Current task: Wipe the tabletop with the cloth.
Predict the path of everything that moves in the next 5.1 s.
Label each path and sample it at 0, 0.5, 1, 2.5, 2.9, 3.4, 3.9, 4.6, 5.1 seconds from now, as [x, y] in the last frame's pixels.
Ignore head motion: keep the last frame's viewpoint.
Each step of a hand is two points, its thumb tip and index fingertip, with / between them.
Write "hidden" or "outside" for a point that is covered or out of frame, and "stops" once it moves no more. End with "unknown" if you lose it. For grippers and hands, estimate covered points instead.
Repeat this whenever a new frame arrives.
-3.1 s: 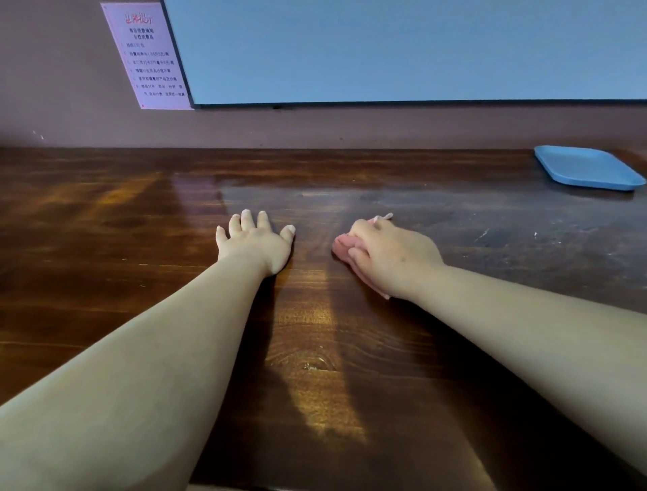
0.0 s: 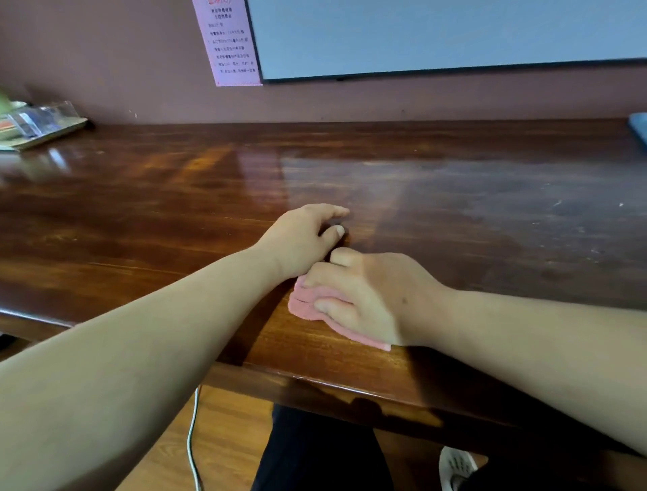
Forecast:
pink cloth: hidden hidden [403, 324] [434, 213] [444, 187] [444, 165] [460, 140] [440, 124] [496, 117]
left hand: [339, 226]/[350, 208] [385, 228]/[395, 209] [415, 226]/[423, 207] [415, 183]/[387, 153] [419, 187]/[381, 160] [419, 173]/[388, 154] [413, 164]/[387, 152] [417, 161]/[388, 147] [419, 160]/[385, 147]

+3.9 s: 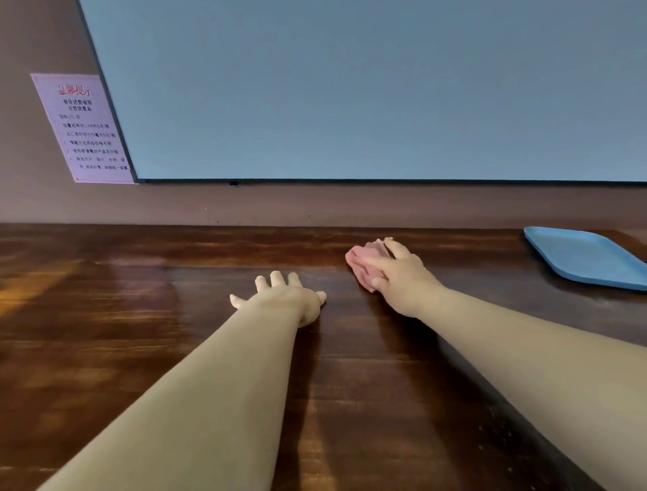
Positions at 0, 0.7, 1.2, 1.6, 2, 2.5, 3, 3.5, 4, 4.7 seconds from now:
pink cloth: [369, 263] [347, 240] [405, 230] [419, 232] [405, 233] [431, 230] [397, 242] [385, 244] [318, 260] [385, 252]
left hand: [318, 293]/[289, 272] [323, 289]/[290, 267] [326, 286]/[287, 265] [326, 284]/[289, 265] [325, 283]/[287, 264] [326, 284]/[287, 264] [325, 284]/[287, 265] [324, 282]/[286, 264] [330, 286]/[286, 261] [326, 282]/[286, 264]
right hand: [374, 270]/[365, 248] [329, 255]/[329, 247] [376, 241]/[392, 237] [375, 243]/[389, 240] [373, 244]/[377, 241] [430, 242]/[425, 231] [398, 245]/[389, 230] [383, 251]/[371, 241] [337, 268]/[315, 257] [393, 261]/[380, 245]

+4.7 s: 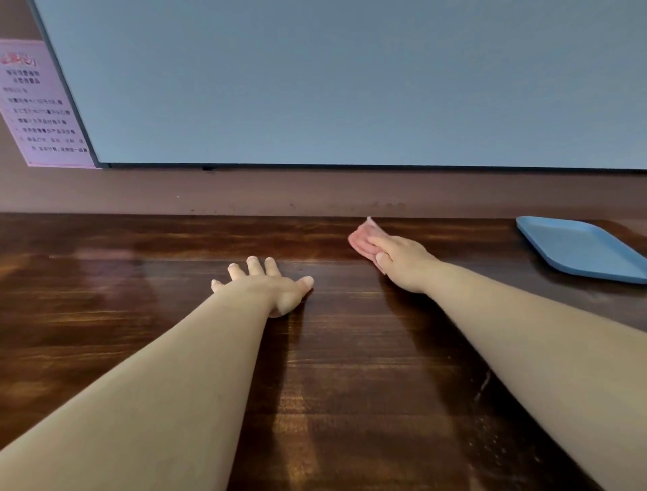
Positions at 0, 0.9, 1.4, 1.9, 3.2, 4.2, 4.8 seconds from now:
pink cloth: [371, 243] [401, 252] [422, 247] [337, 269] [368, 258] [410, 263] [431, 271]
left hand: [306, 277]/[265, 257] [307, 275]/[266, 257] [301, 271]/[267, 257] [294, 271]/[266, 257] [289, 269]/[277, 254] [291, 267]/[279, 256] [291, 269]/[280, 260]
right hand: [380, 253]/[366, 235] [413, 265]/[396, 244] [430, 259]/[417, 239] [332, 297]/[319, 272] [371, 278]/[354, 260] [415, 278]/[401, 258] [446, 285]/[424, 263]

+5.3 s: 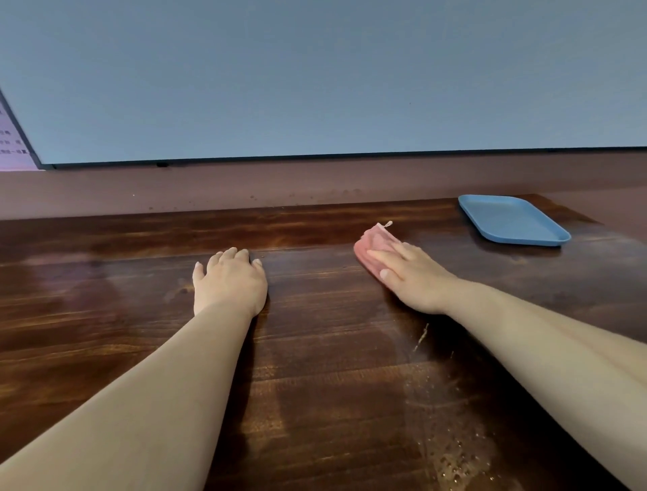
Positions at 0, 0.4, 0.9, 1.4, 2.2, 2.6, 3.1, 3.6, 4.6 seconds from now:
pink cloth: [378, 250] [362, 260] [360, 303] [361, 294] [369, 294] [383, 288] [390, 296] [405, 282] [406, 304]
left hand: [254, 257]/[243, 249] [270, 254]/[262, 244] [323, 285]/[309, 270] [330, 315]/[320, 294] [330, 314]/[317, 289] [334, 313]/[318, 288] stops
right hand: [382, 267]/[366, 248] [372, 279]/[351, 260] [378, 327]/[347, 301] [375, 315]/[353, 290] [379, 317]/[360, 291] [390, 309]/[374, 282] [404, 323]/[377, 295] [420, 299]/[397, 276] [416, 336]/[391, 305]

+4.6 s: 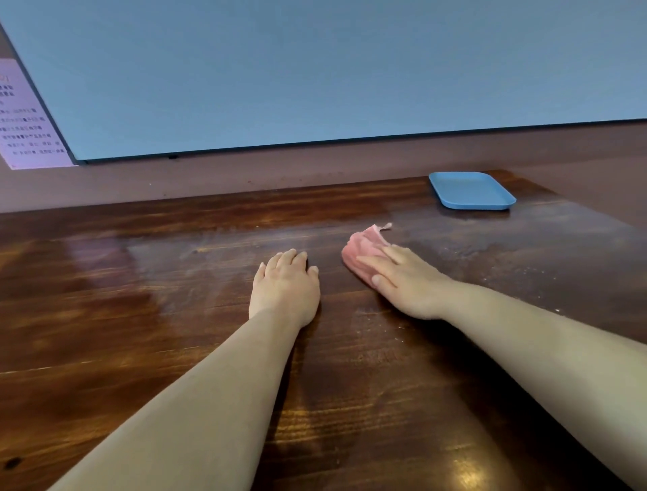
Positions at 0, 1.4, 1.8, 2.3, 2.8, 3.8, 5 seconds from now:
pink cloth: [366, 253] [354, 268] [351, 278] [362, 292] [385, 272] [379, 303] [415, 372]
left hand: [309, 262]/[301, 246] [301, 258]/[300, 249] [303, 257]/[300, 248] [306, 259]/[302, 250] [305, 259]/[303, 255] [311, 255]/[297, 236] [404, 375]/[416, 342]
right hand: [372, 276]/[356, 257] [357, 287]/[344, 261] [353, 301]/[339, 273] [377, 321]/[352, 288] [400, 288]/[378, 266] [394, 335]/[367, 300] [437, 382]/[403, 334]

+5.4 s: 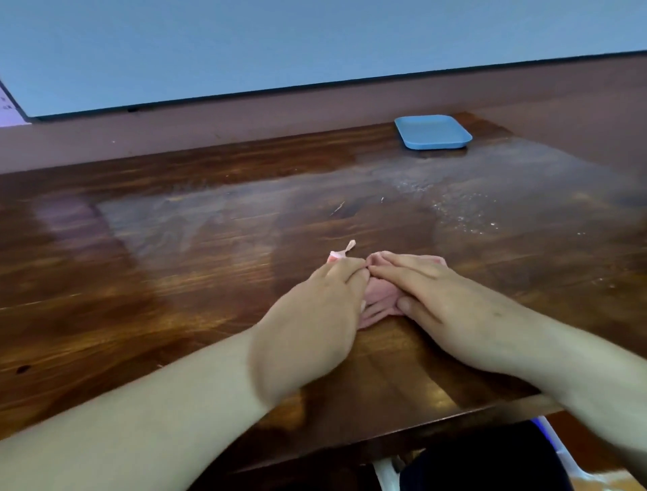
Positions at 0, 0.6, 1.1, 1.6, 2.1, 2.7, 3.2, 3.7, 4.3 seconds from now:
pink cloth: [378, 286] [393, 248] [397, 267] [371, 301] [314, 319] [291, 285] [258, 277] [273, 233] [331, 241]
left hand: [361, 297]/[369, 277] [381, 252]/[387, 221] [379, 269]/[391, 236] [341, 307]/[363, 269] [286, 330]/[305, 286] [261, 291]/[281, 251] [234, 273]/[249, 233] [197, 230]/[197, 210] [281, 227]/[287, 209]
right hand: [396, 292]/[364, 253] [412, 251]/[389, 218] [420, 275]/[392, 238] [402, 313]/[360, 274] [341, 325]/[298, 292] [312, 289]/[278, 254] [265, 291]/[230, 260] [264, 235]/[248, 231] [326, 244]/[298, 224]

